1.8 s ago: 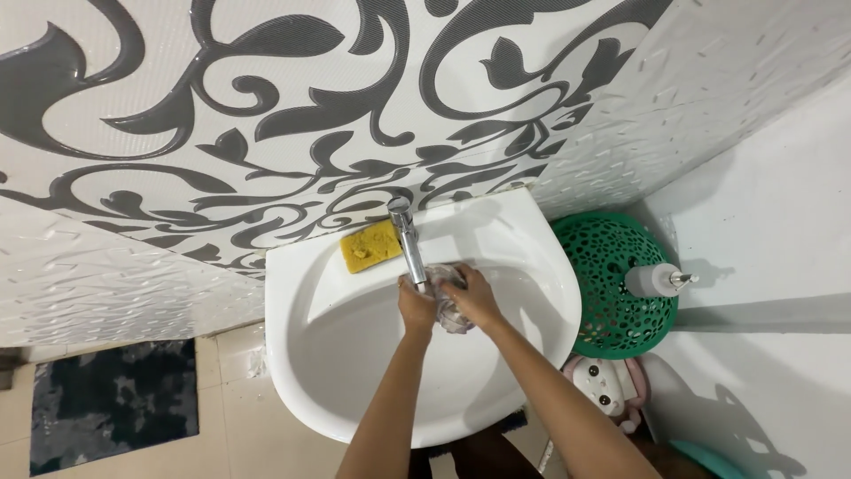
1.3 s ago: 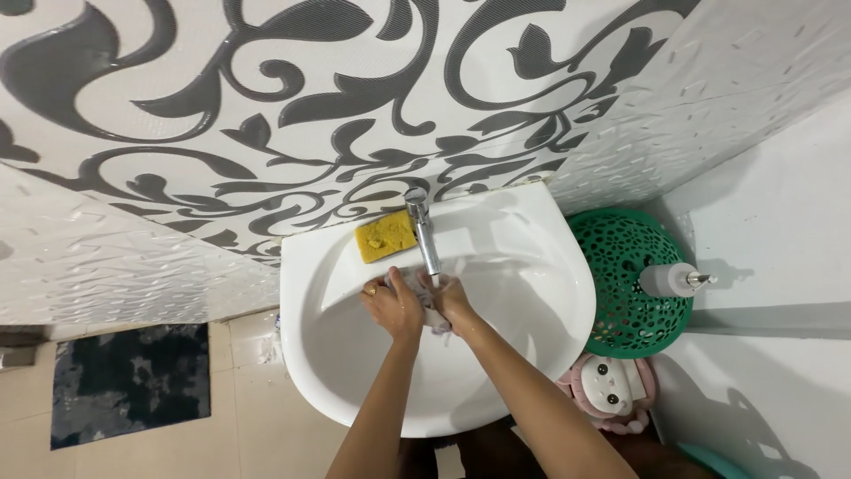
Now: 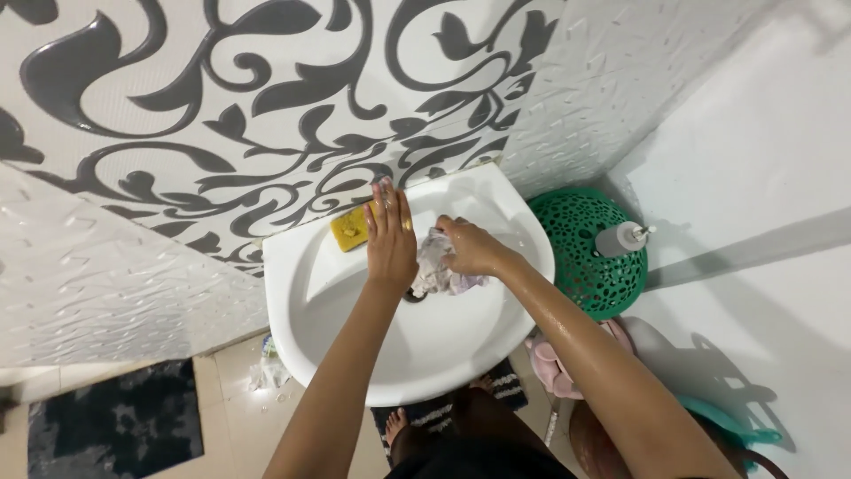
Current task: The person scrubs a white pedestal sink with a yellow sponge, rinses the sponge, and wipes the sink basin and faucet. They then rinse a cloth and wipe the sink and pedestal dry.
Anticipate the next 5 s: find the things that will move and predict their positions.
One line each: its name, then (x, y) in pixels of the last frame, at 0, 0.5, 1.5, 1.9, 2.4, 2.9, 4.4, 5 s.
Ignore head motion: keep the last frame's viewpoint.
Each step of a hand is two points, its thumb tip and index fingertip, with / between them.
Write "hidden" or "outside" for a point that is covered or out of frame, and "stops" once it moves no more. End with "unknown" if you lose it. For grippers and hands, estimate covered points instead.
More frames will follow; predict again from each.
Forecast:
white and purple cloth: (440, 267) (443, 247) (465, 302) (478, 275) (460, 306) (416, 300) (420, 369) outside
left hand: (402, 241)/(399, 188) (432, 245)/(426, 232) (425, 278)/(432, 260) (415, 291)/(415, 285) (419, 295)/(440, 270) (408, 307)/(409, 284) (413, 344)/(401, 338) outside/(417, 450)
right hand: (443, 258)/(439, 225) (451, 217)/(441, 201) (431, 314)/(437, 299) (434, 279)/(429, 268) (429, 301)/(428, 299) (421, 314)/(426, 292) (428, 375)/(436, 369) outside/(437, 475)

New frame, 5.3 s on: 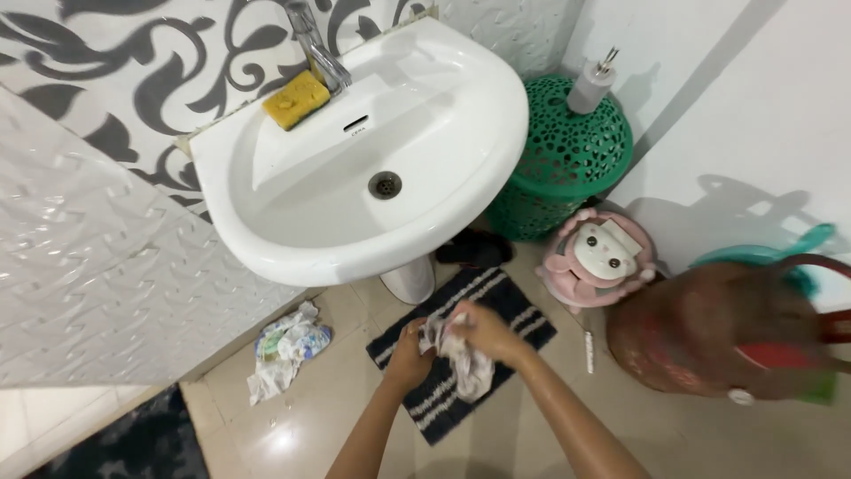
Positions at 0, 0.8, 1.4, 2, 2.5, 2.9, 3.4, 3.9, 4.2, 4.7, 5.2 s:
white and purple cloth: (457, 354) (416, 338) (423, 325) (422, 318) (300, 266) (364, 297) (276, 251) (219, 167) (216, 209) (345, 281) (258, 207)
left hand: (433, 351)/(425, 320) (403, 329)/(406, 326) (330, 308)/(323, 305) (242, 266)/(248, 262) (225, 255)/(231, 245) (198, 271)/(219, 258) (136, 248)/(155, 240) (185, 227)/(152, 201) (186, 225)/(160, 199) (154, 244)/(159, 241) (161, 242)/(160, 248)
right hand: (452, 322)/(459, 318) (423, 334)/(431, 312) (429, 308)/(427, 296) (408, 312)/(421, 296) (264, 299)/(238, 290) (315, 309)/(320, 289) (224, 264)/(212, 239) (233, 198)/(203, 173) (236, 223)/(199, 203) (286, 278)/(291, 249) (199, 222)/(198, 196)

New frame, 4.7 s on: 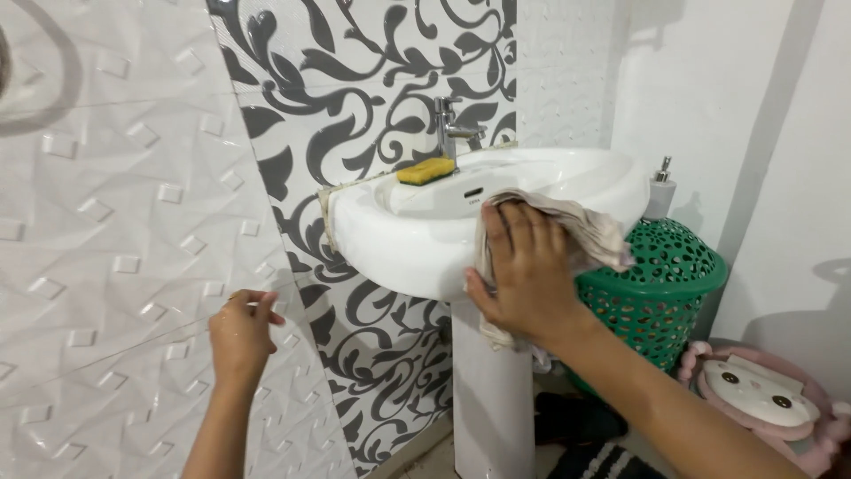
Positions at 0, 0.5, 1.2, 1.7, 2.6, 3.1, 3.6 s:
white and purple cloth: (558, 239) (405, 232) (626, 248) (611, 268) (606, 268) (500, 308) (493, 306)
left hand: (265, 299)/(267, 303) (293, 267)/(283, 284) (536, 196)/(515, 205) (534, 198)/(501, 231) (462, 248)/(461, 235) (388, 320)/(375, 303) (373, 347)/(360, 334)
right hand: (462, 271)/(486, 206) (337, 252)/(348, 214) (585, 229)/(585, 188) (612, 211)/(621, 193) (595, 220)/(613, 203) (489, 281)/(535, 270) (456, 335)/(444, 316)

